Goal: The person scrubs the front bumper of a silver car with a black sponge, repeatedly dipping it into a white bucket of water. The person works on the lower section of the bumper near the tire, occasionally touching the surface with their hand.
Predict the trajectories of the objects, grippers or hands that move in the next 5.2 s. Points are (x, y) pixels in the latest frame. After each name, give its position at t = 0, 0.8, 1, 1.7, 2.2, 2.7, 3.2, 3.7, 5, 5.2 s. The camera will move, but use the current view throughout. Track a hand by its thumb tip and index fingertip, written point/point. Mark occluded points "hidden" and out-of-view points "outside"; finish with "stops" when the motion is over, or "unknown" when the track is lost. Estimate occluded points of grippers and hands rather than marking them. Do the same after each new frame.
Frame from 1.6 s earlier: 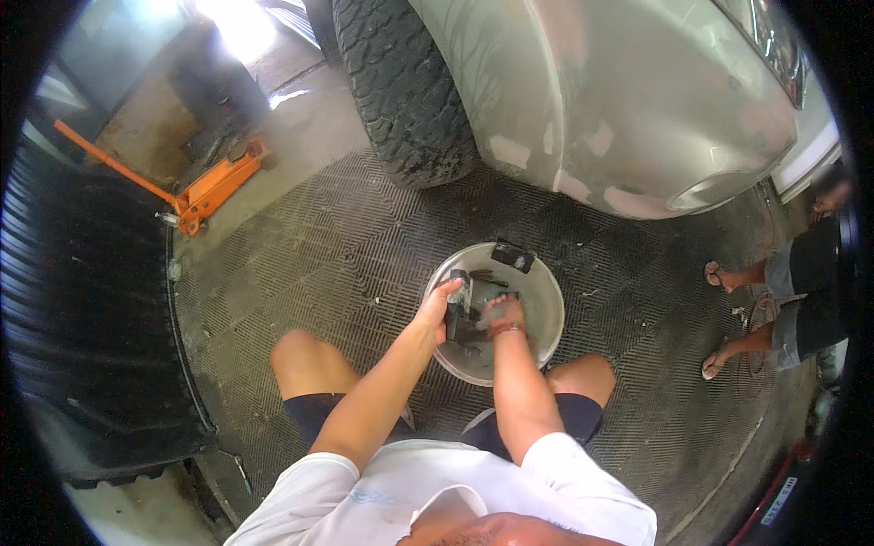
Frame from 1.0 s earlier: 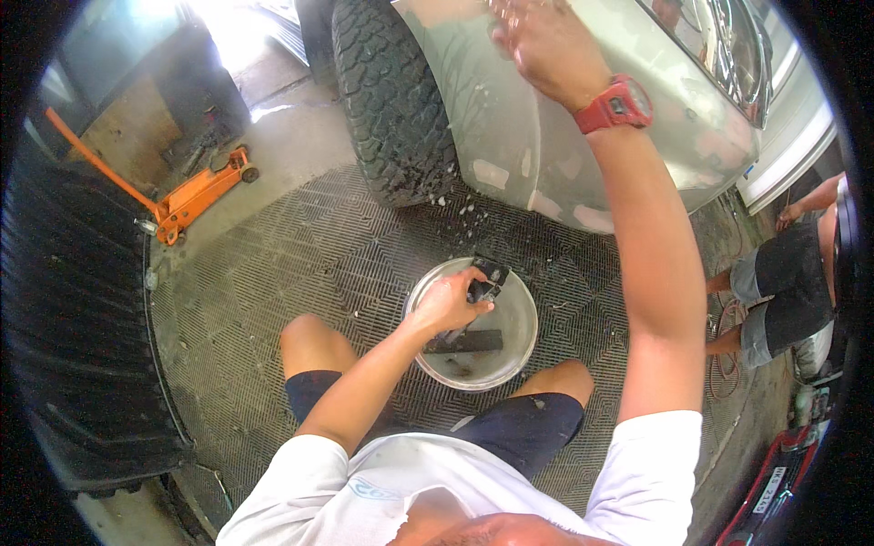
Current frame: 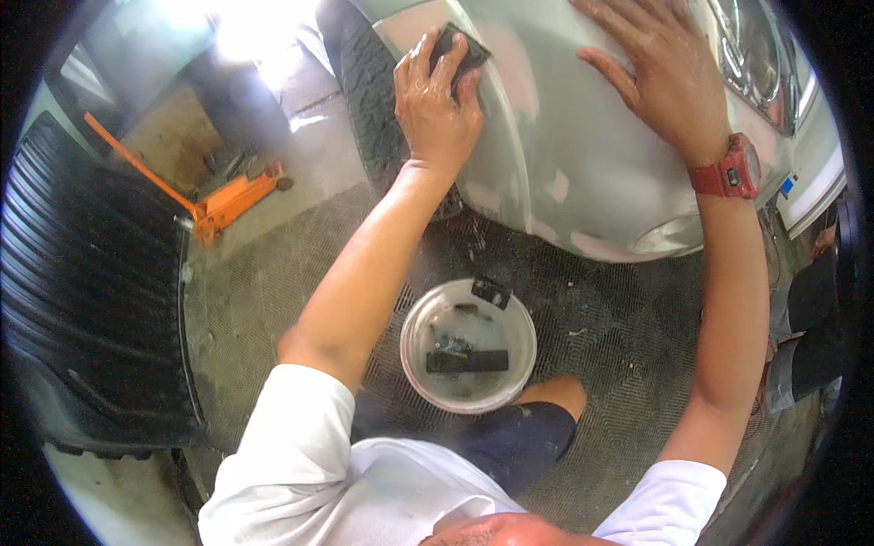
black sanding sponge block: (455, 57) (462, 46) (484, 109) (451, 68) (469, 91) (455, 53) (476, 110) (456, 58) (454, 58) (444, 42)
left hand: (477, 79)/(470, 46) (475, 79)/(479, 47) (483, 115)/(491, 88) (471, 84)/(460, 56) (491, 86)/(463, 63) (490, 60)/(451, 46) (491, 100)/(466, 73) (487, 62)/(452, 44) (474, 78)/(464, 49) (463, 69)/(460, 37)

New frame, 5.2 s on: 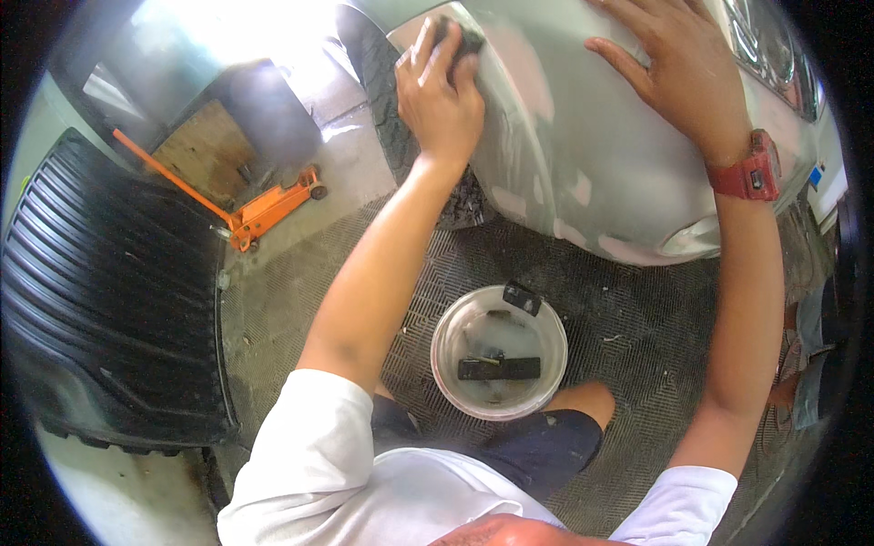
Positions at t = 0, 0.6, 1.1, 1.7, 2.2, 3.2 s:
black sanding sponge block: (455, 49) (463, 72) (470, 77) (488, 332) (495, 334) (483, 337)
left hand: (477, 75)/(470, 43) (481, 88)/(469, 58) (497, 88)/(481, 58) (481, 310)/(485, 298) (491, 325)/(484, 306) (496, 347)/(497, 320)
right hand: (598, 42)/outside (601, 40)/outside (605, 37)/outside (491, 323)/(496, 315) (479, 342)/(498, 324) (527, 226)/(524, 232)

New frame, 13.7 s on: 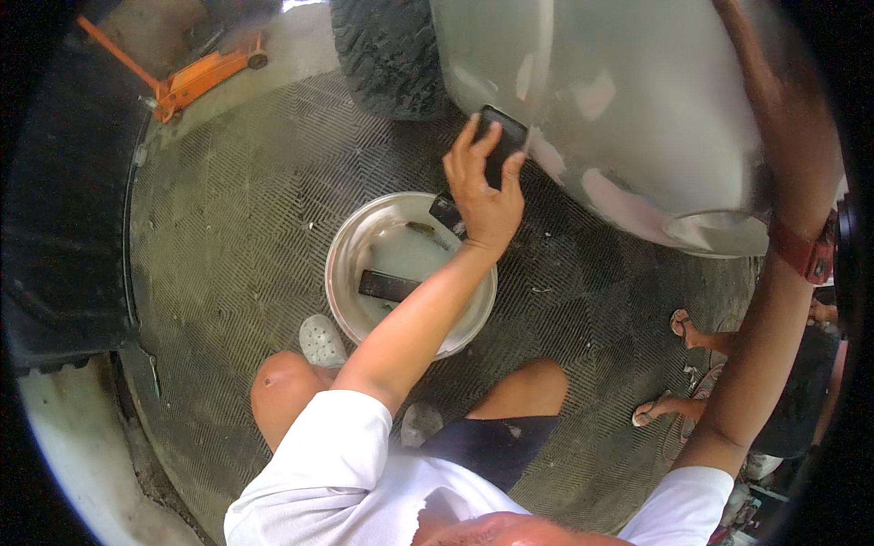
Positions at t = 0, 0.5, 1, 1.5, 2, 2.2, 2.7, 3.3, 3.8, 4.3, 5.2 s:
black sanding sponge block: (498, 142) (487, 71) (489, 127) (375, 275) (376, 241) (393, 210) (414, 216) (391, 207) (398, 225) (411, 238) outside
left hand: (522, 148)/(498, 119) (518, 90)/(488, 63) (511, 134)/(486, 110) (383, 284)/(378, 252) (382, 256)/(383, 226) (388, 229)/(400, 200) (401, 232)/(422, 211) (390, 209)/(388, 181) (375, 202)/(386, 184) (387, 201)/(395, 182) (389, 209)/(393, 191)

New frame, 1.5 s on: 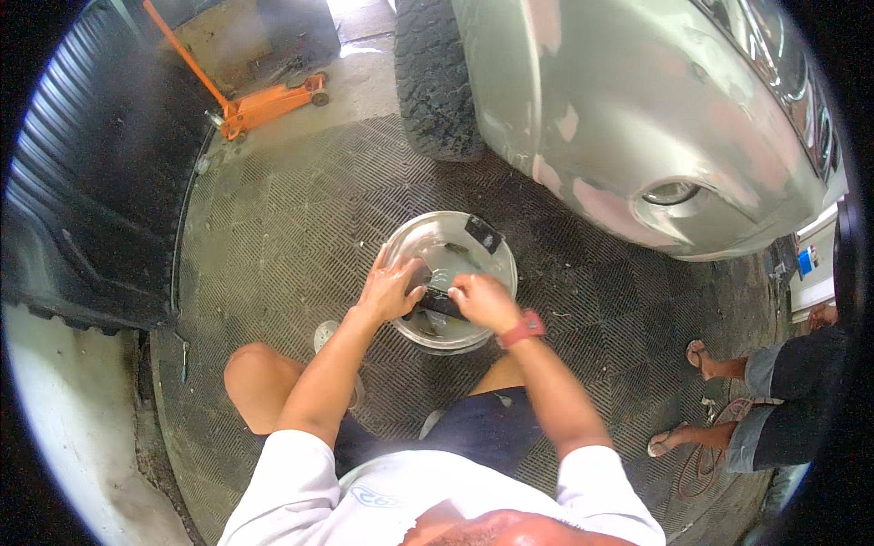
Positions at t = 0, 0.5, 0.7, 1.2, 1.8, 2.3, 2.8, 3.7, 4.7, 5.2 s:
black sanding sponge block: (415, 280) (419, 253) (434, 230) (451, 239) (432, 228) (437, 247) (447, 264) (444, 29) outside outside
left hand: (421, 288)/(419, 261) (422, 266)/(425, 241) (429, 245)/(440, 222) (439, 252)/(457, 236) (432, 229)/(431, 208) (420, 223)/(429, 210) (430, 222)/(437, 209) (430, 229)/(435, 216) (430, 242)/(429, 236) (430, 233)/(433, 228)
right hand: (451, 289)/(455, 286) (451, 267)/(449, 270) (470, 241)/(458, 248) outside (442, 199)/(453, 175) (443, 245)/(457, 247) (428, 265)/(449, 255) (435, 55)/(435, 23) outside outside

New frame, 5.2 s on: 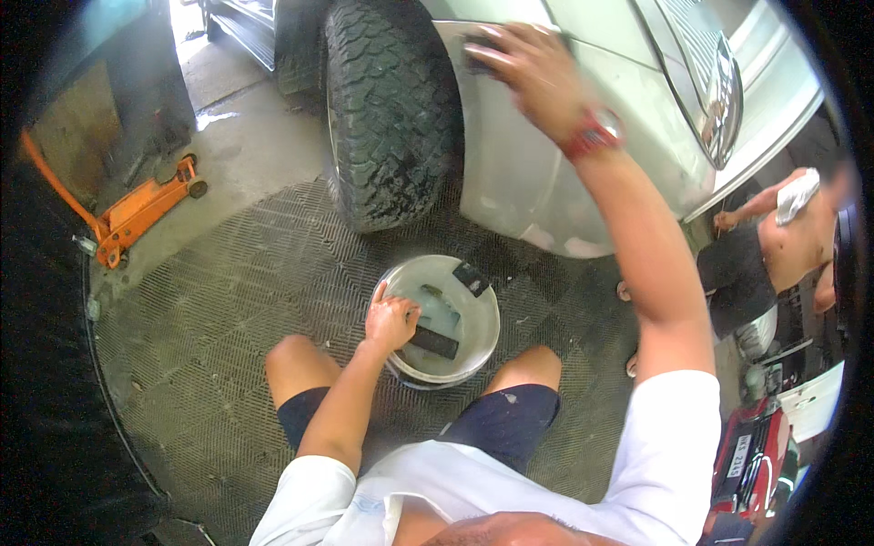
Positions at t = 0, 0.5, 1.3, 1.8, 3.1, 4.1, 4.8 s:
black sanding sponge block: (512, 53) (428, 318) (431, 311) (431, 310) (408, 321) (479, 48) (490, 50)
left hand: (415, 312)/(411, 304) (202, 333)/(199, 332) (228, 227)/(203, 203) (248, 224)/(225, 194) (391, 330)/(387, 320) (415, 320)/(414, 319) (420, 317)/(415, 319)
right hand: (499, 69)/(475, 53) (417, 326)/(433, 296) (420, 329)/(438, 299) (419, 329)/(438, 299) (392, 327)/(402, 313) (499, 71)/(467, 50) (500, 69)/(469, 44)

